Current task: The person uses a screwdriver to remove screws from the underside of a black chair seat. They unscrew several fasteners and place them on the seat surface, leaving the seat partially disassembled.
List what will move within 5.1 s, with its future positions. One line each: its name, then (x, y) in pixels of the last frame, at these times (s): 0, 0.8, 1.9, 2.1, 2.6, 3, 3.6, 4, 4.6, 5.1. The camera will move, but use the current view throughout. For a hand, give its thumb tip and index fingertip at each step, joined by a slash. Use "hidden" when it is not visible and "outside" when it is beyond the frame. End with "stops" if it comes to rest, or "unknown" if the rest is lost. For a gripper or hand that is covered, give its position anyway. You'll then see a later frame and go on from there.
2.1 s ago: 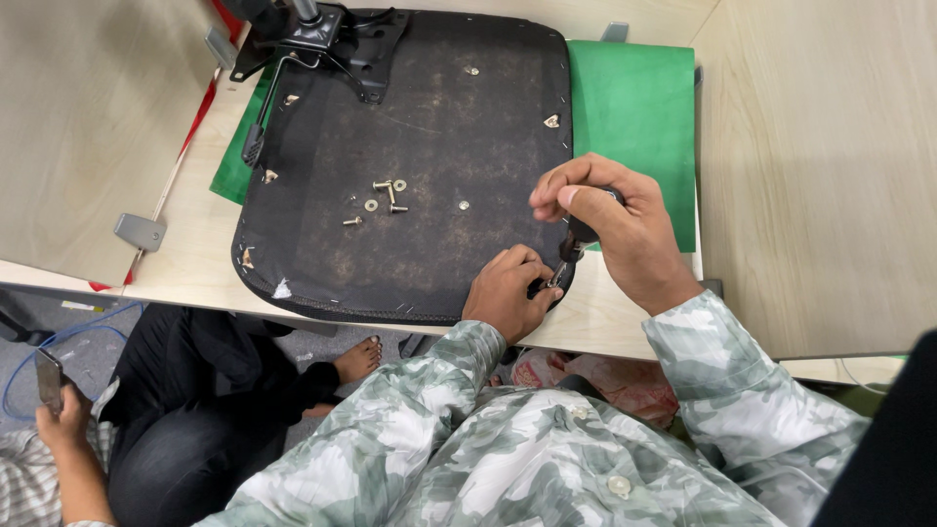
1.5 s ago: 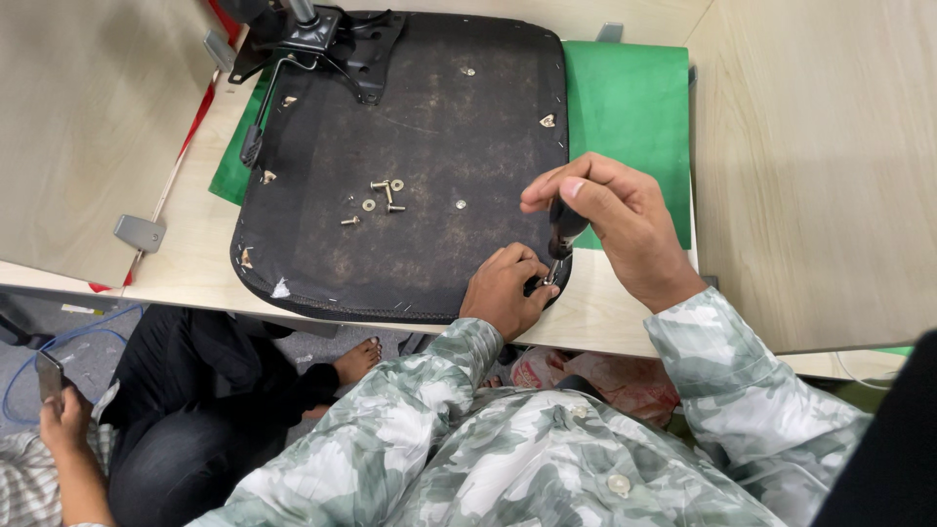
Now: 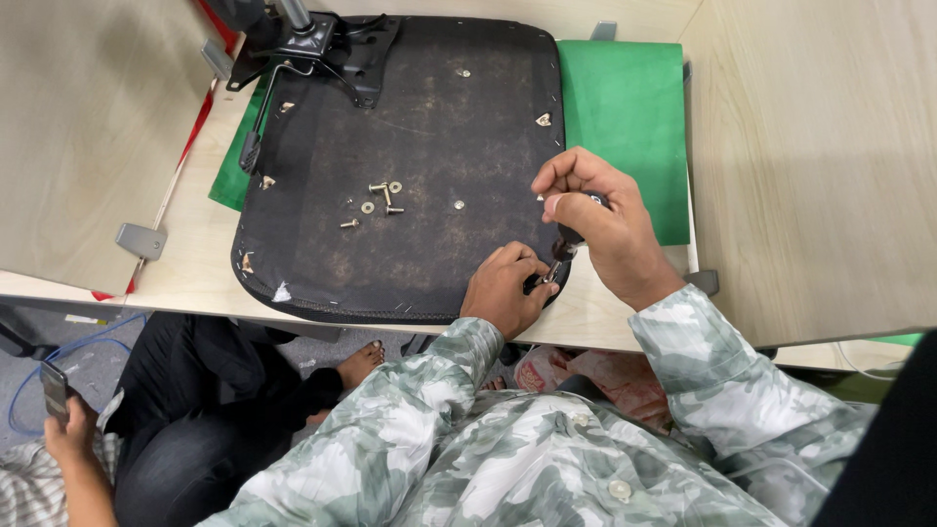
black-handled screwdriver: (570, 236) (567, 222) (570, 224) (567, 230) (575, 238) (572, 244) (566, 243) (587, 250) (580, 230) (583, 247)
right hand: (555, 202)/(543, 196) (589, 178)/(557, 185) (603, 163)/(554, 196) (594, 177)/(555, 204) (572, 188)/(558, 195) (569, 174)/(555, 221) (573, 195)/(550, 212) (586, 202)/(569, 202) (609, 182)/(569, 196) (580, 203)/(558, 199)

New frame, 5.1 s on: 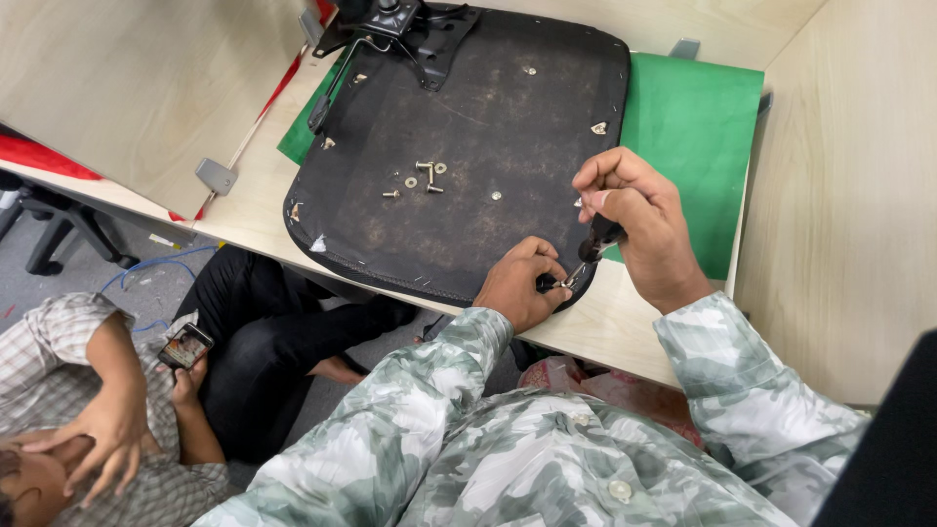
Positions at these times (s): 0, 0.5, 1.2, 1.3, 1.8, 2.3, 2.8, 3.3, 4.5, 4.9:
black-handled screwdriver: (597, 237) (594, 229) (583, 240) (582, 240) (577, 232) (585, 239) (586, 221) (593, 241) (580, 240) (590, 239)
right hand: (600, 194)/(580, 188) (617, 166)/(578, 200) (572, 199)/(576, 203) (572, 191)/(562, 206) (593, 179)/(557, 206) (574, 193)/(561, 204) (615, 172)/(569, 196) (579, 202)/(582, 196) (565, 208)/(580, 200) (593, 187)/(573, 206)

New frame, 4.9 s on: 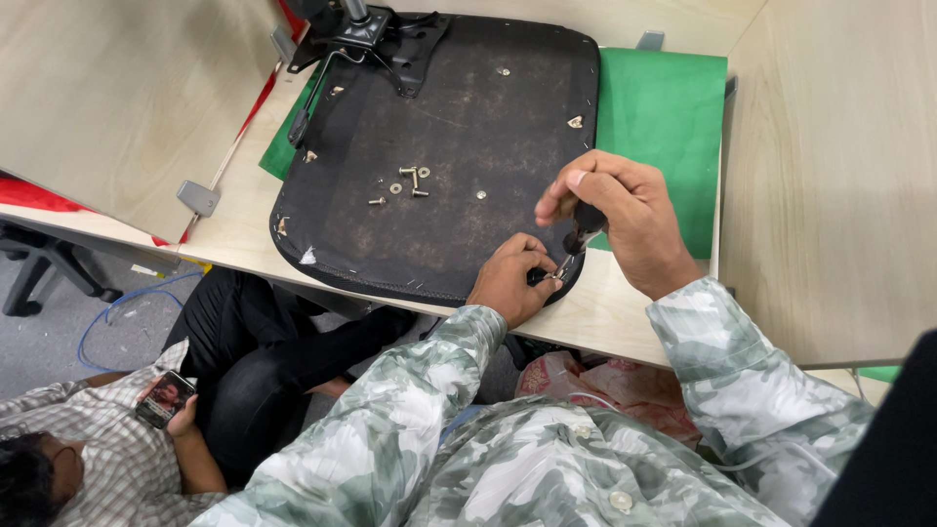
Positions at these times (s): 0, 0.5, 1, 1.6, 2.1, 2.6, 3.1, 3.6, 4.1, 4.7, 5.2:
black-handled screwdriver: (583, 228) (576, 220) (592, 228) (587, 212) (578, 230) (579, 218) (575, 230) (583, 227) (586, 230) (607, 224) (608, 218)
right hand: (583, 178)/(564, 198) (597, 165)/(561, 189) (594, 180)/(578, 179) (621, 151)/(573, 167) (565, 187)/(571, 186) (587, 155)/(563, 187) (568, 185)/(569, 190) (596, 158)/(575, 201) (600, 194)/(582, 206) (610, 166)/(586, 193) (644, 169)/(602, 179)

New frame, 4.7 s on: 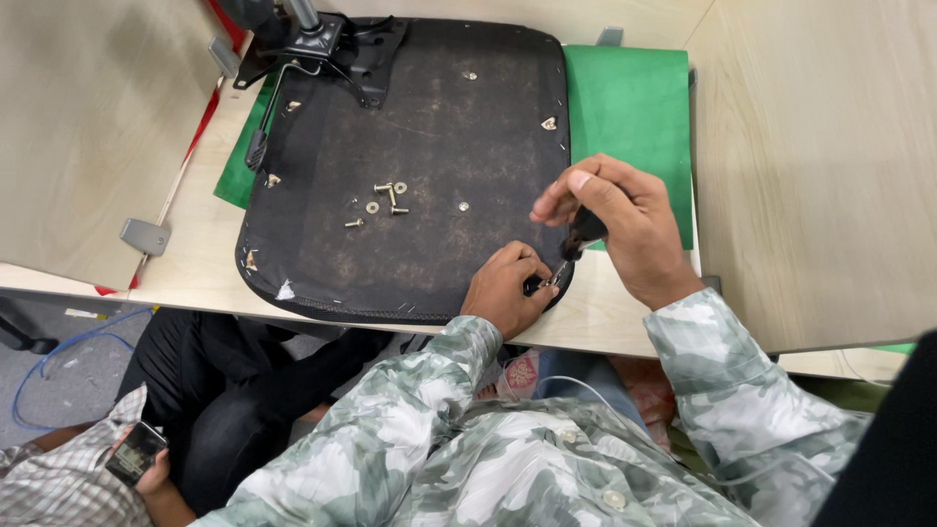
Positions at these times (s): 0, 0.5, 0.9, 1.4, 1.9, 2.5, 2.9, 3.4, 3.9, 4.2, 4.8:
black-handled screwdriver: (581, 234) (582, 227) (574, 237) (562, 238) (587, 241) (584, 241) (554, 237) (568, 237) (564, 225) (570, 236) (570, 232)
right hand: (581, 175)/(558, 203) (614, 176)/(572, 187) (563, 197)/(568, 205) (542, 182)/(540, 211) (605, 200)/(616, 205) (595, 184)/(578, 214) (562, 194)/(542, 207) (569, 184)/(565, 199) (584, 170)/(552, 189) (562, 188)/(578, 199) (584, 165)/(557, 201)

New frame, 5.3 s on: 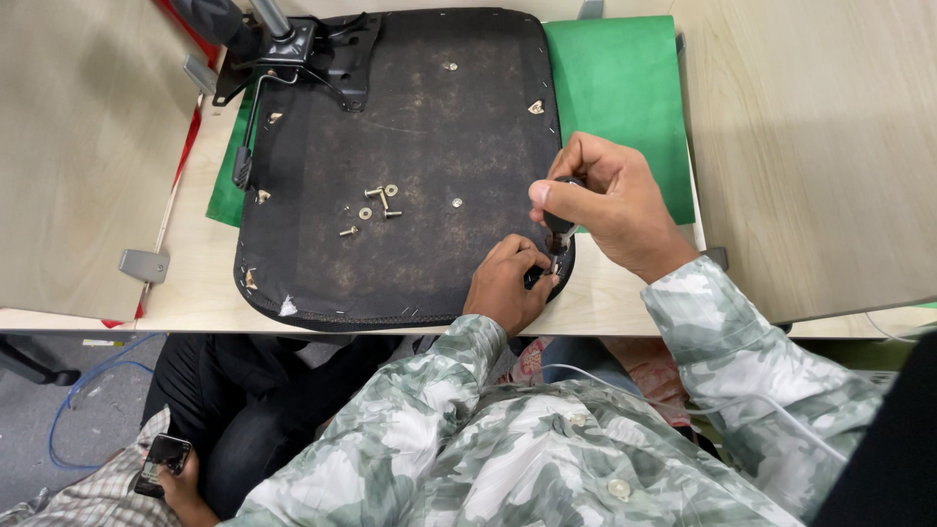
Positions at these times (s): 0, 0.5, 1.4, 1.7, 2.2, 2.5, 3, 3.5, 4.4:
black-handled screwdriver: (559, 227) (565, 219) (571, 220) (568, 218) (573, 224) (573, 230) (566, 232) (561, 248) (583, 248)
right hand: (544, 187)/(554, 193) (543, 161)/(543, 204) (558, 169)/(549, 183) (560, 146)/(554, 188) (578, 172)/(577, 185) (564, 178)/(559, 188) (566, 176)/(543, 212) (525, 235)/(547, 228) (586, 203)/(566, 222)

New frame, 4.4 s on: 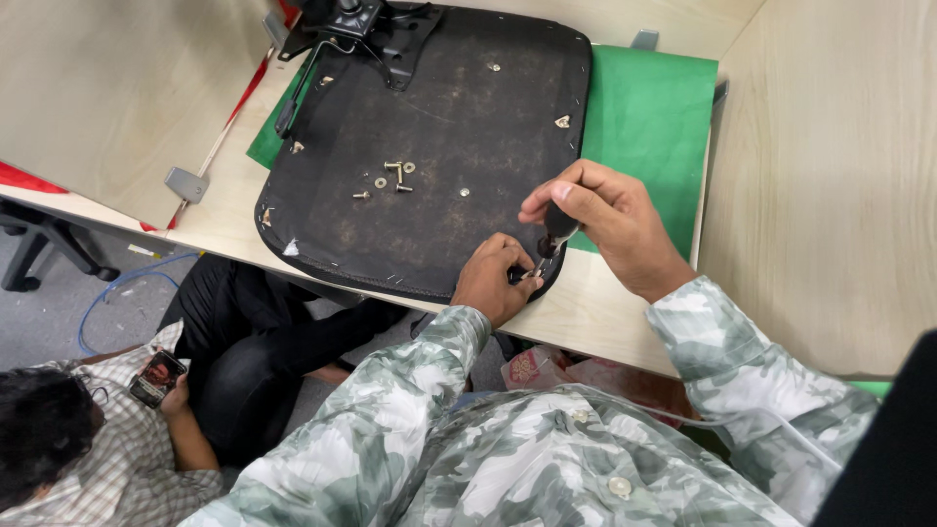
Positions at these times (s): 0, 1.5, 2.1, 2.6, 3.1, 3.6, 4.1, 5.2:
right hand: (563, 190)/(545, 206) (519, 218)/(532, 218) (547, 164)/(523, 198) (544, 198)/(539, 195) (571, 166)/(550, 204) (559, 194)/(550, 203) (572, 175)/(554, 209) (533, 182)/(531, 219)

